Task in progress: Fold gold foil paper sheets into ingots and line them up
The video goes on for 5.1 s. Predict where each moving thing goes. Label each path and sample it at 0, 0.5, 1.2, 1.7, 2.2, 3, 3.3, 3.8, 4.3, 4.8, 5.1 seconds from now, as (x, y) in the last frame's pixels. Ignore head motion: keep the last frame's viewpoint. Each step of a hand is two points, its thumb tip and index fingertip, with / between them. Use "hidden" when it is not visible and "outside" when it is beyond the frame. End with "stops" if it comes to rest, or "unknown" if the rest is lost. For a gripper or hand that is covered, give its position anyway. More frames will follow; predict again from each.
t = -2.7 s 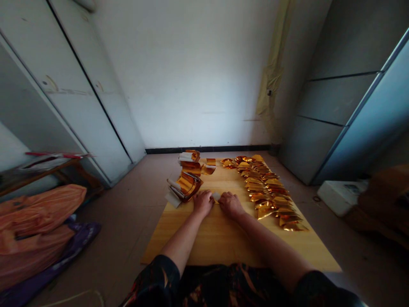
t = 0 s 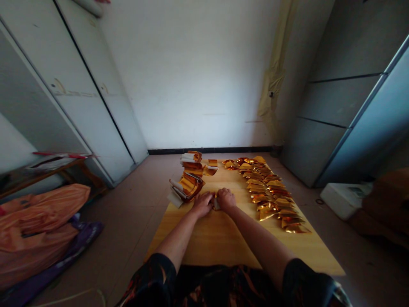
left hand: (211, 205)/(215, 197) (211, 203)/(216, 195) (211, 206)/(214, 205) (210, 206)/(214, 204) (211, 205)/(215, 195) (215, 209)/(216, 201) (213, 208)/(215, 203) (214, 207)/(217, 198) (214, 210)/(215, 206) (214, 210)/(213, 207) (214, 210)/(216, 203)
right hand: (219, 196)/(218, 196) (214, 195)/(216, 192) (219, 209)/(218, 206) (216, 207)/(215, 207) (217, 206)/(214, 204) (218, 206)/(215, 208) (217, 205)/(217, 206) (215, 204)/(218, 205) (220, 204)/(219, 204) stops

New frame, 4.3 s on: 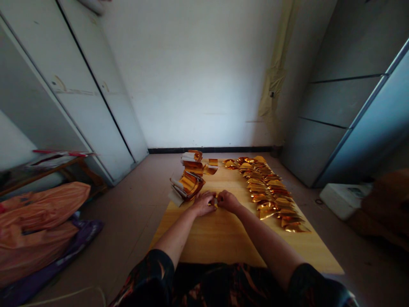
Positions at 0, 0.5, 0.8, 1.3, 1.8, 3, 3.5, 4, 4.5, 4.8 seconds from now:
left hand: (215, 208)/(215, 204) (215, 208)/(214, 206) (214, 209)/(216, 202) (213, 206)/(217, 200) (213, 205)/(217, 197) (213, 203)/(213, 198) (217, 200)/(214, 198) (211, 201)/(215, 201) (213, 202)/(214, 203) (214, 203)/(215, 204)

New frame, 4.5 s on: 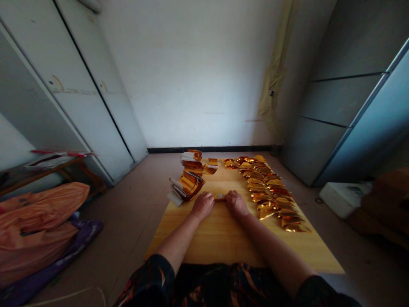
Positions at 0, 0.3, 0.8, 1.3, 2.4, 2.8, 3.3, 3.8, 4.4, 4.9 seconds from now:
right hand: (227, 199)/(225, 201) (227, 200)/(227, 201) (227, 196)/(228, 198) (226, 196)/(228, 196) (228, 196)/(226, 197) (226, 194)/(226, 196) (217, 200)/(225, 193) (223, 200)/(225, 195) (228, 197)/(226, 197) (215, 201)/(226, 191)

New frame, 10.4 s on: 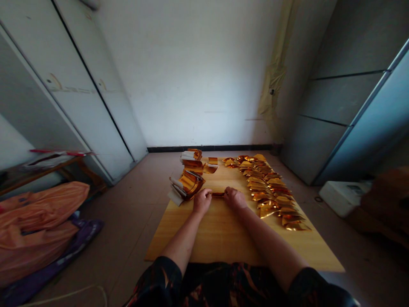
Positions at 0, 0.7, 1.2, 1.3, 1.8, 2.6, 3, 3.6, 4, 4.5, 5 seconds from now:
gold foil sheet folded into an ingot: (218, 194) (218, 193) (219, 196) (219, 196) (219, 196) (218, 196) (217, 195) (217, 194) (217, 194) (220, 185) (260, 161)
left hand: (209, 195)/(212, 191) (210, 196)/(213, 192) (210, 198)/(215, 192) (211, 198)/(216, 193) (212, 199)/(215, 192) (212, 195)/(214, 193) (209, 197)/(212, 189) (208, 196)/(210, 188) (209, 196)/(211, 188) (212, 196)/(211, 186) (218, 195)/(221, 191)
right hand: (226, 194)/(226, 194) (227, 194)/(226, 193) (228, 194)/(225, 193) (228, 194)/(224, 193) (227, 194)/(225, 194) (226, 195)/(223, 195) (226, 195)/(224, 192) (226, 196)/(224, 195) (227, 194)/(225, 194) (231, 186)/(230, 186) (265, 162)/(264, 162)

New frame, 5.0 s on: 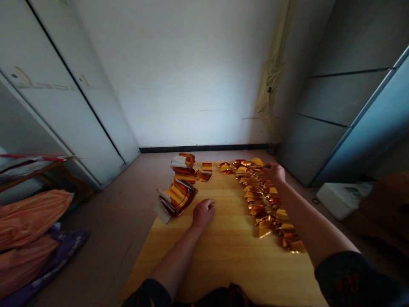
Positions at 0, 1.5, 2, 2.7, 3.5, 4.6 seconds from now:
gold foil sheet folded into an ingot: (258, 168) (235, 166) hidden hidden hidden hidden
gold foil sheet with white back: (178, 194) (178, 194) (178, 194) (179, 190) (181, 186) (201, 190)
left hand: (212, 207)/(215, 203) (212, 210)/(216, 210) (190, 197)/(194, 195) (186, 195)/(186, 195) (186, 191)/(187, 191) unknown
right hand: (263, 169)/(263, 168) (233, 169)/(230, 169) (210, 193)/(205, 192) (217, 198)/(216, 200) (218, 198)/(217, 200) (224, 191)/(216, 188)

